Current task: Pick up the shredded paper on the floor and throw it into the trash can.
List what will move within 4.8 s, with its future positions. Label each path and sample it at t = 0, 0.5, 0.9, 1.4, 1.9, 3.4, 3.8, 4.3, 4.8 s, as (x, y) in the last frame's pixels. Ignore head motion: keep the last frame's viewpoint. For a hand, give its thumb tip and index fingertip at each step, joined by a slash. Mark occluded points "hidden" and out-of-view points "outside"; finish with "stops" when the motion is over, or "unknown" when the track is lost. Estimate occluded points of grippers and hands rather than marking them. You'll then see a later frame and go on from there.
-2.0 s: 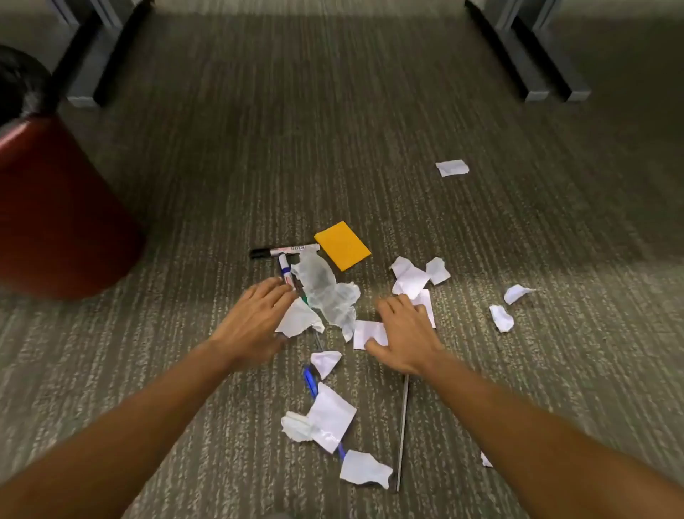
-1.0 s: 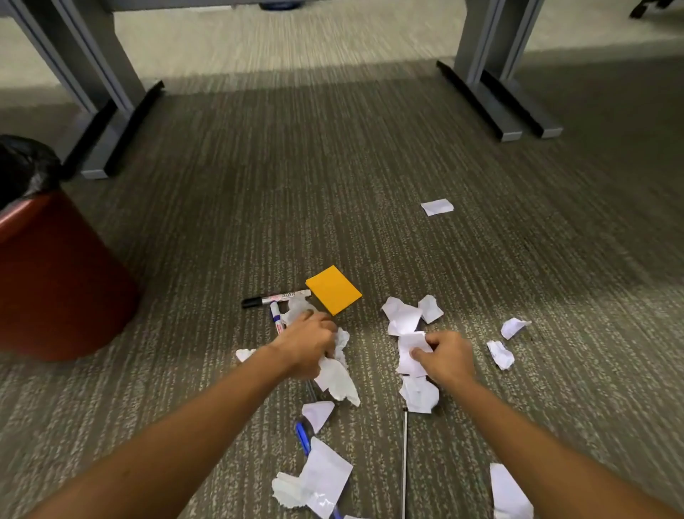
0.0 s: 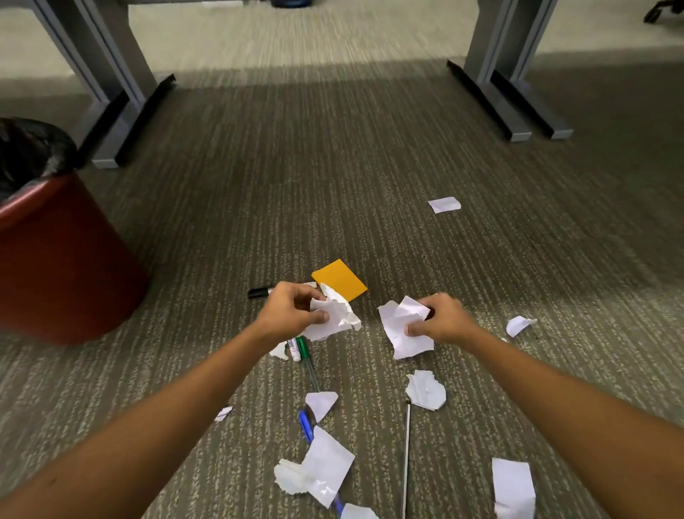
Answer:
bunch of torn white paper and tissue: (332, 316) (309, 319) (242, 276) outside outside hidden hidden hidden hidden
bunch of white paper scraps: (405, 326) (386, 319) (319, 266) (26, 112) hidden hidden hidden hidden hidden
rounded white paper scrap: (425, 390) (425, 390) (425, 390) (425, 390) (425, 390) (425, 390) (426, 394) (419, 397) (475, 397)
small white paper scrap: (436, 305) (436, 305) (436, 305) (436, 305) (436, 305) (436, 305) (436, 305) (442, 311) (476, 337)
left hand: (327, 319)/(324, 309) (303, 320)/(293, 315) (230, 285)/(210, 261) outside outside (410, 373)/(416, 346) (422, 326)/(424, 309) (441, 313)/(447, 310) (488, 344)/(490, 326)
right hand: (409, 334)/(411, 322) (385, 323)/(392, 318) (314, 277)/(324, 252) (6, 121)/(45, 109) outside/(46, 123) (430, 387)/(438, 369) (427, 391)/(426, 375) (434, 398)/(432, 388) (472, 399)/(470, 381)

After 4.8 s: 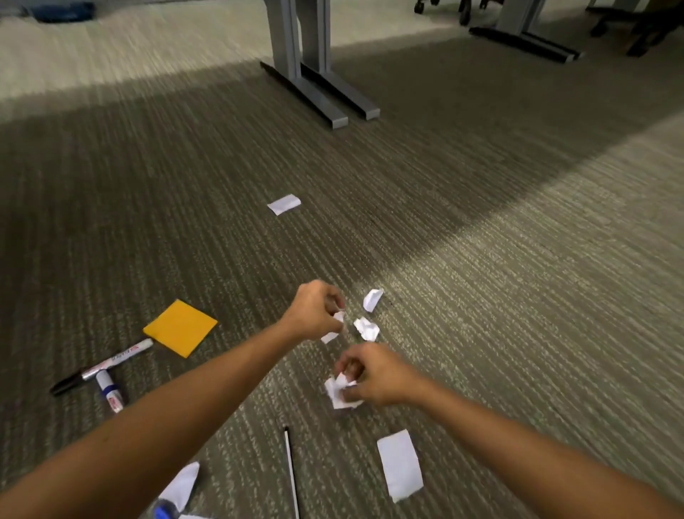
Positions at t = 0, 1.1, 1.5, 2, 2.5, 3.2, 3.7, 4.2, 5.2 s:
rounded white paper scrap: (342, 391) (362, 397) (369, 399) (363, 304) (272, 306) outside hidden hidden hidden
small white paper scrap: (333, 327) (334, 342) (305, 343) (238, 366) (99, 430) hidden hidden hidden hidden
small crumpled paper scrap: (367, 329) (336, 336) (308, 336) (243, 356) (107, 416) hidden hidden hidden hidden
small folded paper scrap: (372, 300) (372, 300) (372, 300) (366, 300) (278, 301) outside hidden hidden hidden
rectangular white paper piece: (400, 464) (400, 464) (362, 408) (359, 307) (261, 311) outside hidden hidden hidden
left hand: (345, 330)/(342, 311) (344, 338)/(339, 324) (315, 337)/(301, 332) (246, 357)/(238, 361) (112, 415)/(103, 423) unknown
right hand: (340, 394)/(336, 375) (407, 449)/(409, 445) (377, 398)/(372, 381) (362, 306)/(368, 292) (270, 310)/(281, 296) outside outside outside outside

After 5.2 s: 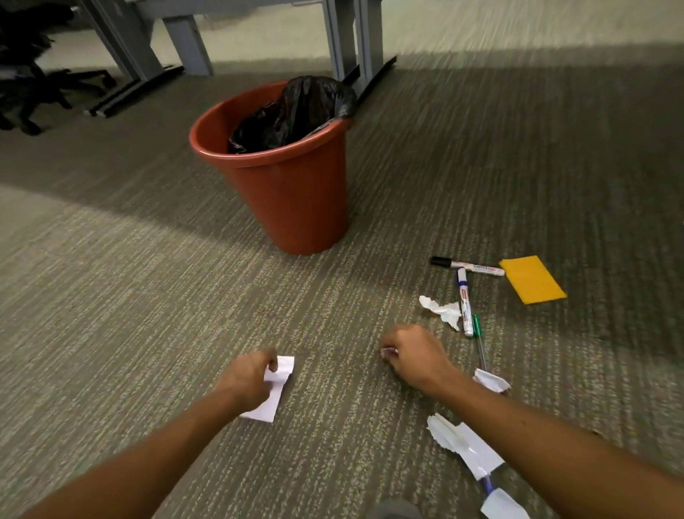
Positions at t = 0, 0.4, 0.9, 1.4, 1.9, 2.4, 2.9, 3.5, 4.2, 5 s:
long white paper strip: (270, 390) (372, 318) (428, 329) (424, 349) (401, 446) (412, 437) outside (496, 399) (480, 346) (544, 323)
tiny crumpled paper ball: (389, 350) (464, 312) hidden hidden hidden hidden hidden hidden hidden hidden
torn white tissue scrap: (441, 310) (441, 310) (452, 312) (453, 327) hidden hidden hidden (531, 365) (504, 294) (568, 268)
square white paper piece: (477, 450) (477, 450) (477, 450) (477, 450) (474, 444) (482, 443) (599, 370) outside outside outside
small white tissue wad: (445, 432) (445, 432) (445, 432) (445, 432) (442, 438) (447, 429) outside (520, 370) (500, 302) (563, 277)
ragged white paper scrap: (503, 505) (503, 505) (503, 505) (503, 505) (503, 505) (503, 505) outside (512, 398) (506, 331) (570, 309)
left hand: (268, 382)/(273, 368) (382, 308)/(378, 307) (443, 318)/(440, 313) (447, 339)/(442, 307) (420, 427)/(447, 420) (437, 432)/(439, 427) (497, 509)/(507, 507) (518, 394)/(524, 368) (514, 344)/(503, 320) (577, 294)/(561, 283)
right hand: (384, 347)/(380, 349) (461, 312)/(464, 313) (483, 383)/(486, 381) (504, 388)/(513, 365) (483, 453)/(489, 421) (499, 447)/(495, 434) (614, 384)/(615, 368) outside outside outside

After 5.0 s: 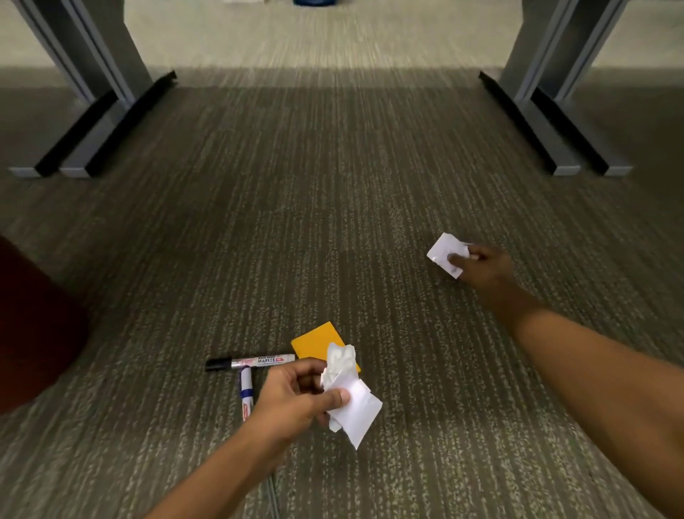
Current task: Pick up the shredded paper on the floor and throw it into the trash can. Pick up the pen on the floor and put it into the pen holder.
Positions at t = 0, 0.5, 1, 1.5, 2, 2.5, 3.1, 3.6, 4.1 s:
green-capped pen: (273, 495) (273, 495) (273, 495) (273, 495) (273, 495) (273, 495) (284, 507) (212, 505) (172, 501)
long white paper strip: (352, 401) (205, 445) outside hidden hidden hidden hidden hidden hidden
torn white tissue scrap: (340, 364) (187, 391) outside hidden hidden hidden hidden hidden hidden
square white paper piece: (449, 255) (304, 242) outside hidden hidden hidden hidden hidden hidden
small white tissue wad: (338, 375) (168, 421) outside hidden hidden hidden hidden hidden hidden
ragged white paper scrap: (355, 409) (209, 459) outside hidden hidden hidden hidden hidden hidden
small rectangular paper scrap: (450, 253) (312, 237) outside hidden hidden hidden hidden hidden hidden
left hand: (350, 403)/(339, 380) (197, 452)/(190, 420) outside outside (159, 454)/(150, 448) outside outside (224, 468)/(233, 499) (194, 474)/(193, 491)
right hand: (448, 258)/(459, 258) (311, 248)/(329, 231) outside outside (250, 346)/(264, 344) (304, 500)/(317, 505) outside/(297, 515) outside (273, 444)/(289, 453)

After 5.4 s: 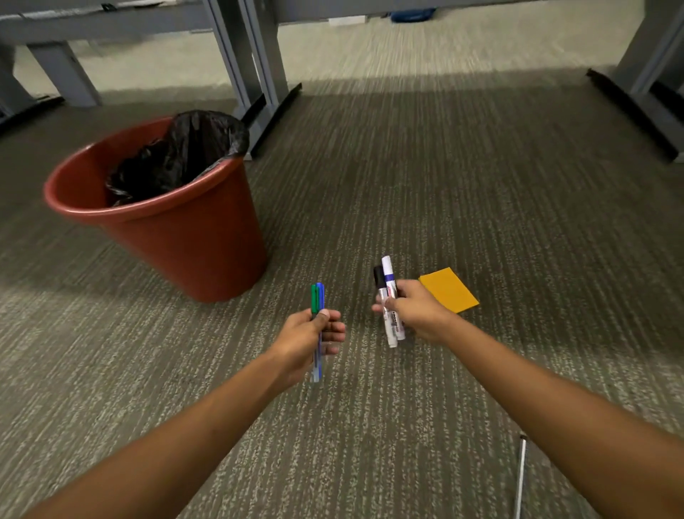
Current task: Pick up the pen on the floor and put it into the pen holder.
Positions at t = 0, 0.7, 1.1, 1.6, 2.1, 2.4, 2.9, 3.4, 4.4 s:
black-capped marker: (385, 306) hidden hidden hidden hidden hidden hidden hidden outside
white marker with blue band: (393, 297) hidden hidden hidden hidden hidden hidden hidden outside
green-capped pen: (315, 331) hidden hidden hidden hidden hidden hidden outside outside
blue ballpoint pen: (321, 331) hidden hidden hidden hidden hidden hidden outside outside

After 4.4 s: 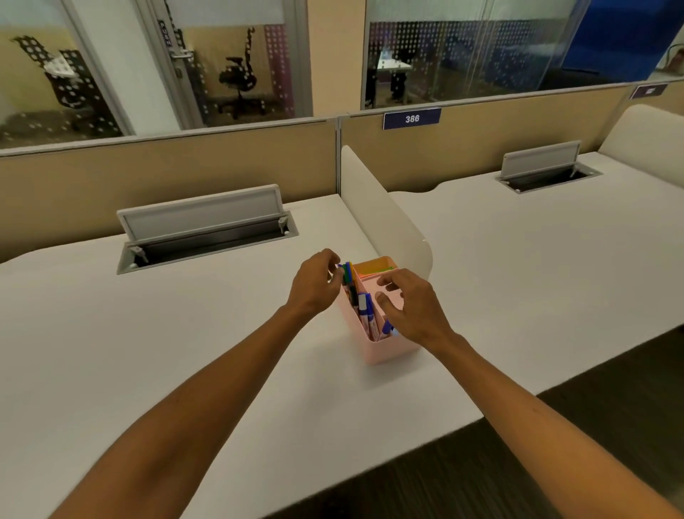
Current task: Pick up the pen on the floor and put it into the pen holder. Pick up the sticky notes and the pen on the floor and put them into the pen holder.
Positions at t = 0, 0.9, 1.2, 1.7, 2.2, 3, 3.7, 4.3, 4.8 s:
left hand: (342, 268)/(338, 261) outside outside outside outside outside outside outside outside
right hand: (376, 296)/(380, 283) outside outside outside outside outside outside outside outside

